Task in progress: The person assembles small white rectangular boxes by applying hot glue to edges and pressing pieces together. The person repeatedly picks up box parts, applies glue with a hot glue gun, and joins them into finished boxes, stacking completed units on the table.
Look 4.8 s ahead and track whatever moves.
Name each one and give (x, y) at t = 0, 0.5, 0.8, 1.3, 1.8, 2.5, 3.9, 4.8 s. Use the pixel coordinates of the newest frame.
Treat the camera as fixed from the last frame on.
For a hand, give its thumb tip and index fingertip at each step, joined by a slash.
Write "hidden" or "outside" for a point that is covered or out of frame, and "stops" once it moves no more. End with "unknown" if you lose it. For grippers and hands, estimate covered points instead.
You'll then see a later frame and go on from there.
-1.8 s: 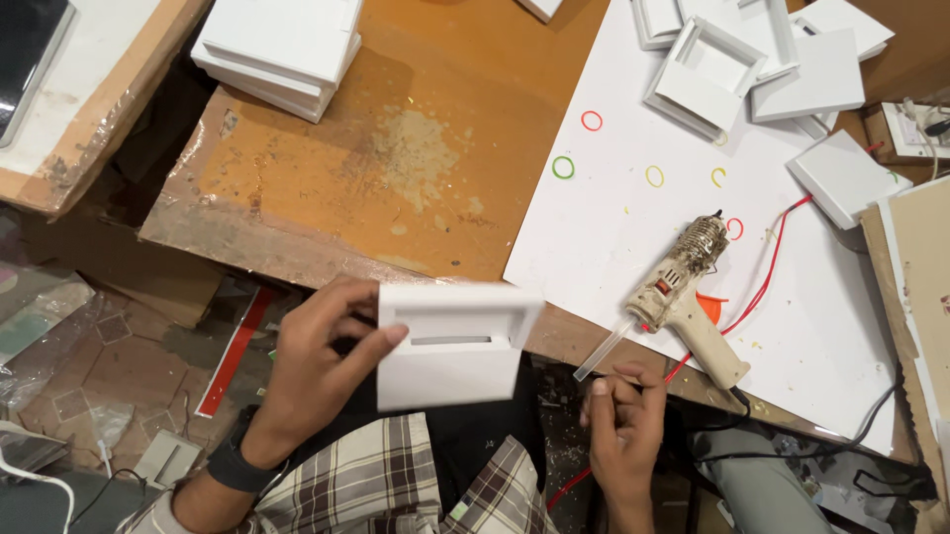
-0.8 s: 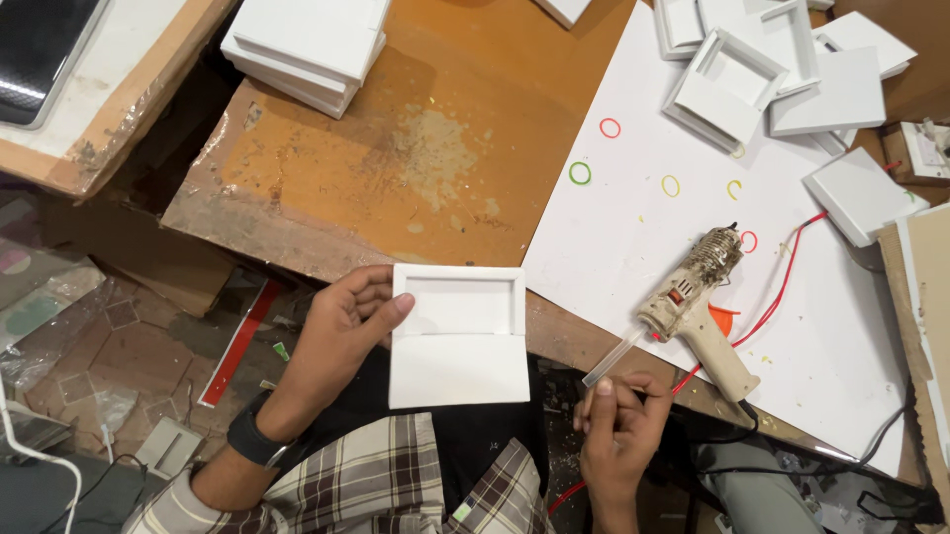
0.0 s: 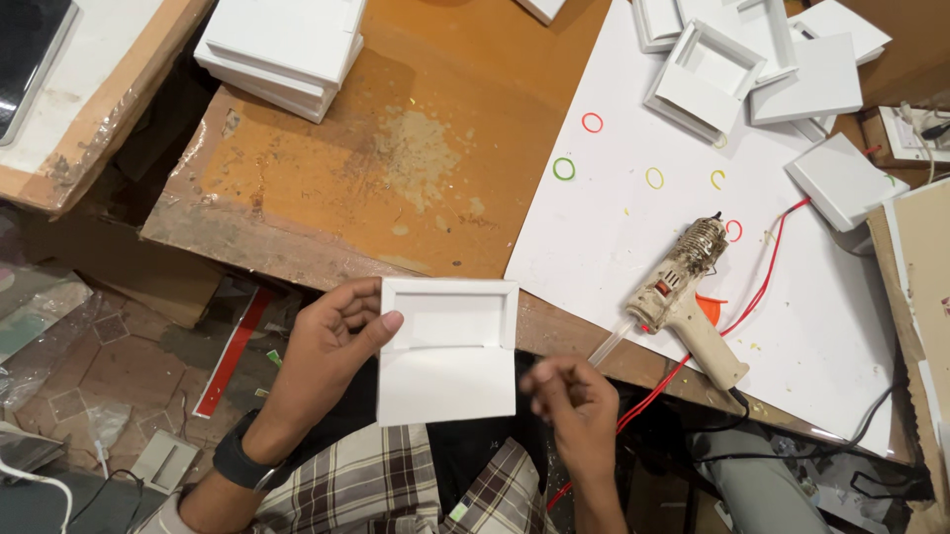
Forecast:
white rectangular box: (448, 350) (464, 357) (440, 316) (425, 277) (424, 275) (435, 279) (435, 276) (455, 279)
hot glue gun: (677, 286) (677, 286) (677, 286) (677, 286) (677, 286) (673, 286) (569, 357) (510, 413)
left hand: (394, 319)/(397, 288) (413, 355)/(429, 331) (387, 315)/(403, 298) (437, 329)/(421, 270) (441, 336)/(431, 282) (453, 283)/(426, 290) (459, 269)/(413, 299) (468, 270)/(421, 303)
right hand: (543, 371)/(535, 375) (530, 351)/(507, 362) (588, 341)/(566, 349) (511, 301)/(512, 290) (533, 255)/(534, 255) (678, 356)/(714, 345) (557, 396)/(546, 387) (504, 447)/(502, 432)

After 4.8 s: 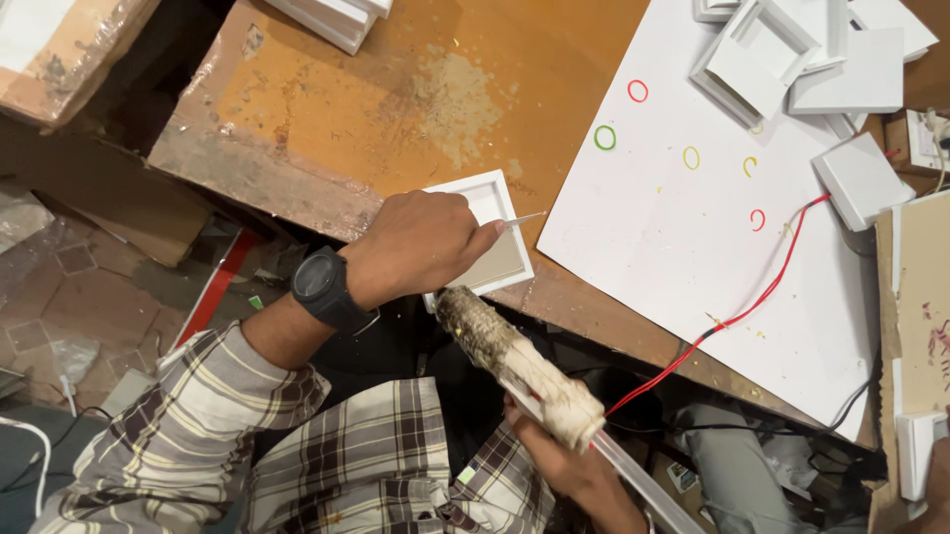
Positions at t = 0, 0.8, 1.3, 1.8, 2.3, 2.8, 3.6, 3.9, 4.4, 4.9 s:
white rectangular box: (482, 237) (469, 229) (459, 229) (453, 230) (448, 231) (501, 318) (502, 296) (496, 280) outside outside
hot glue gun: (527, 378) (598, 350) (691, 279) (675, 257) stops
left hand: (499, 228)/(442, 259) (495, 253)/(445, 257) (457, 282)/(461, 226) (427, 314)/(427, 246) (425, 302)/(390, 225) (409, 344)/(413, 279) (411, 323)/(437, 291) (424, 313)/(434, 265) outside (463, 311)/(464, 291)
right hand: (511, 410)/(509, 396) (576, 388)/(564, 367) (674, 308)/(699, 285) (445, 299)/(489, 222) (456, 282)/(512, 214) (513, 350)/(541, 310) (537, 358)/(547, 312) (538, 349)/(554, 305) (538, 354)/(531, 363) (517, 357)/(519, 365)

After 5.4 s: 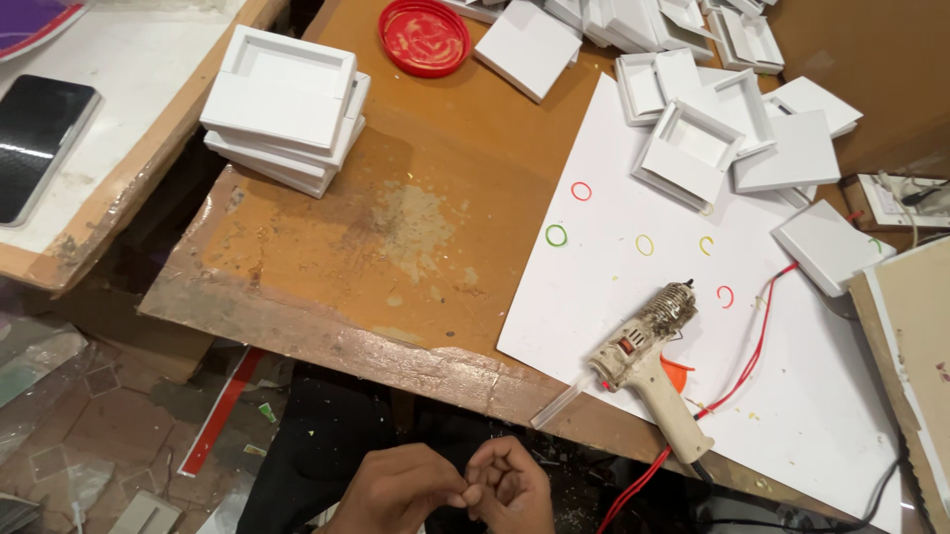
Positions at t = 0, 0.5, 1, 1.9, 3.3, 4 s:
white rectangular box: (687, 154) (687, 154) (687, 154) (709, 161) (481, 331) (479, 385)
left hand: (466, 494)/(458, 486) (469, 496)/(458, 492) (476, 512)/(462, 505) (435, 321)/(428, 292) (432, 326)/(422, 289) (448, 350)/(445, 325)
right hand: (466, 481)/(476, 462) (474, 483)/(463, 469) (474, 498)/(459, 481) (704, 213)/(712, 166) (511, 361)/(548, 314) (534, 367)/(549, 329)

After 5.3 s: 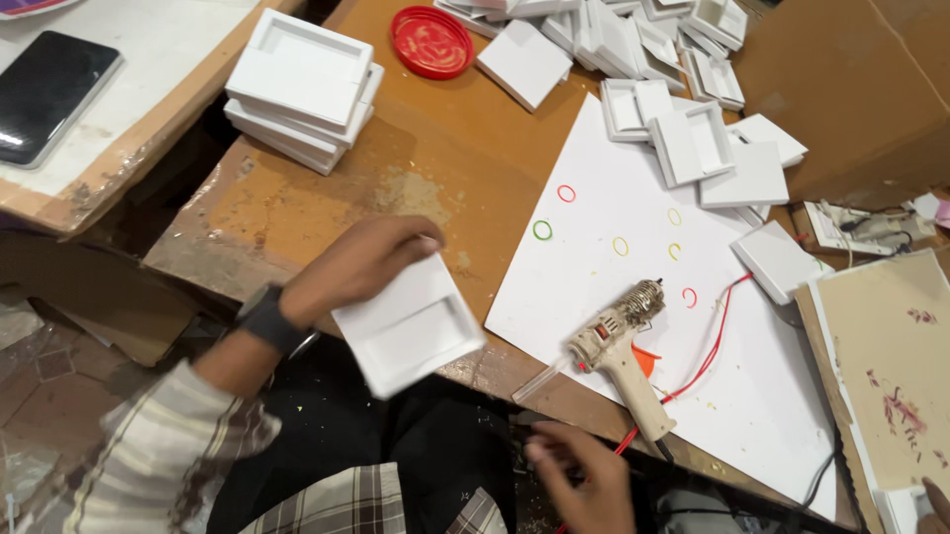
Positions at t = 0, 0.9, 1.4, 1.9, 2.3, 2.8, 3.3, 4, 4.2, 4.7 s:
hot glue gun: (613, 334) (613, 331) (658, 353) (628, 411) (533, 418) (520, 412) (499, 432) (637, 411) (561, 424) (550, 409)
white rectangular box: (407, 320) (375, 304) (399, 281) (415, 278) (416, 285) (415, 281) (416, 283) (393, 287) (408, 290) (414, 292)
left hand: (433, 249)/(437, 242) (403, 374)/(400, 347) (402, 341)/(411, 327) (437, 339)/(429, 330) (432, 331)/(430, 330) (433, 328)/(428, 328) (432, 328)/(429, 327) (422, 351)/(408, 338) (447, 337)/(431, 341) (451, 331)/(443, 332)
right hand: (530, 451)/(538, 427) (588, 371)/(647, 339) (645, 378)/(642, 375) (610, 483)/(591, 418) (521, 466)/(504, 443) (510, 457)/(490, 437) (492, 477)/(471, 464) (608, 449)/(612, 400) (546, 473)/(527, 435) (535, 455)/(516, 431)

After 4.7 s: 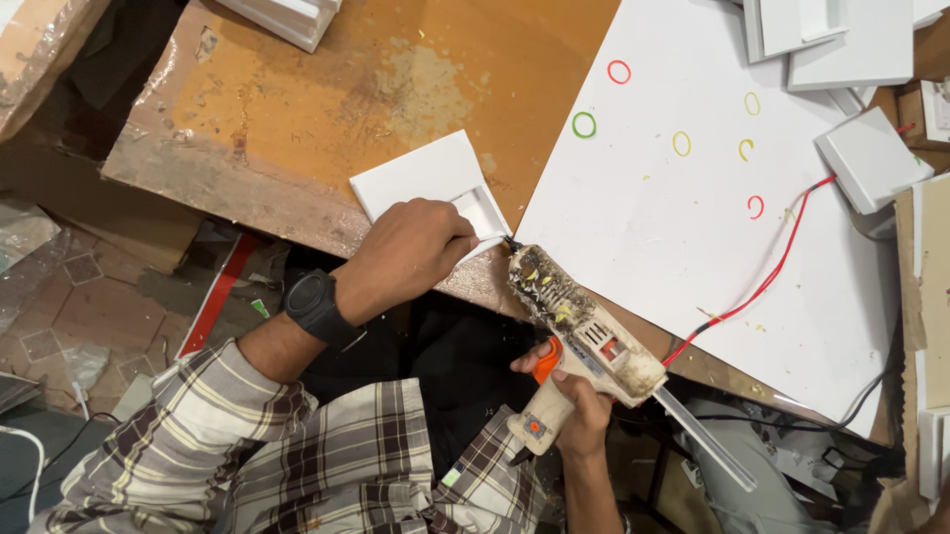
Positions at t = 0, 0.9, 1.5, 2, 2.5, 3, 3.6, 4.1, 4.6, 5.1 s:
hot glue gun: (583, 338) (521, 367) (732, 345) (582, 369) (558, 358) (528, 372) (703, 348) (587, 382) (484, 344) (523, 376)
white rectangular box: (430, 197) (429, 197) (431, 207) (406, 206) (411, 209) (410, 210) (411, 225) (432, 234) stops
left hand: (474, 244)/(464, 245) (470, 242)/(460, 245) (393, 270)/(410, 253) (454, 257)/(445, 261) (452, 253)/(446, 261) (451, 255)/(443, 263) (347, 246)/(424, 225) (458, 253)/(406, 255) (461, 230)/(409, 246) (463, 226)/(408, 248)
right hand: (561, 379)/(543, 352) (513, 415)/(492, 394) (698, 369)/(691, 330) (575, 409)/(583, 376) (540, 396)/(522, 368) (514, 410)/(498, 386) (677, 374)/(666, 347) (570, 417)/(557, 374) (481, 381)/(470, 370) (515, 421)/(505, 409)

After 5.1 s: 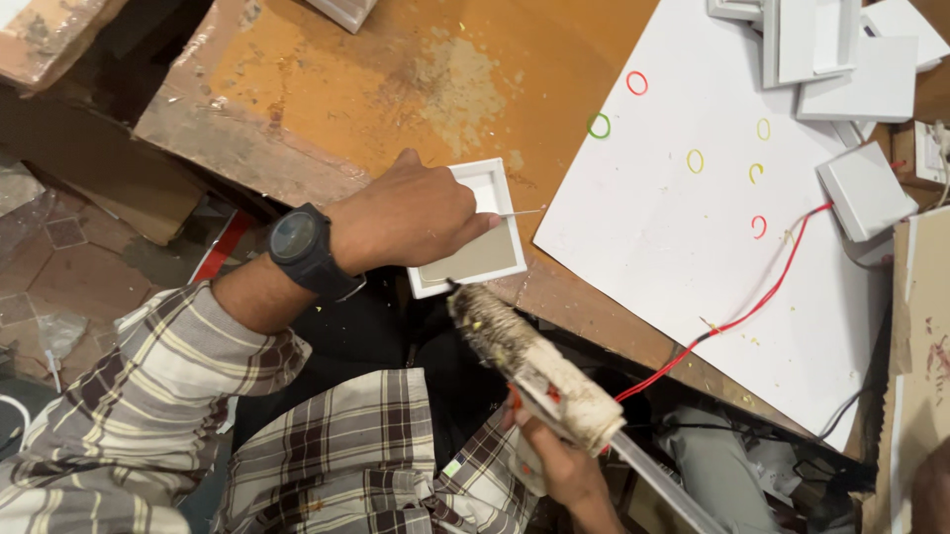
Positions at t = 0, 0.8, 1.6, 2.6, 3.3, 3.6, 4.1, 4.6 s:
hot glue gun: (536, 374) (548, 343) (692, 256) stops
white rectangular box: (465, 228) (466, 229) (449, 225) (444, 229) (447, 228) (454, 272) (455, 310) (453, 314)
left hand: (492, 222)/(434, 240) (490, 229)/(433, 242) (420, 287)/(443, 231) (411, 298)/(403, 235) (403, 189)/(381, 173) (397, 230)/(398, 209) (390, 258)/(401, 228) (396, 273)/(394, 238)
right hand: (521, 418)/(510, 406) (528, 374)/(518, 377) (664, 294)/(719, 256) (478, 325)/(501, 267) (491, 194)/(508, 198) (525, 247)/(534, 234) (581, 283)/(551, 273) (525, 325)/(529, 292)

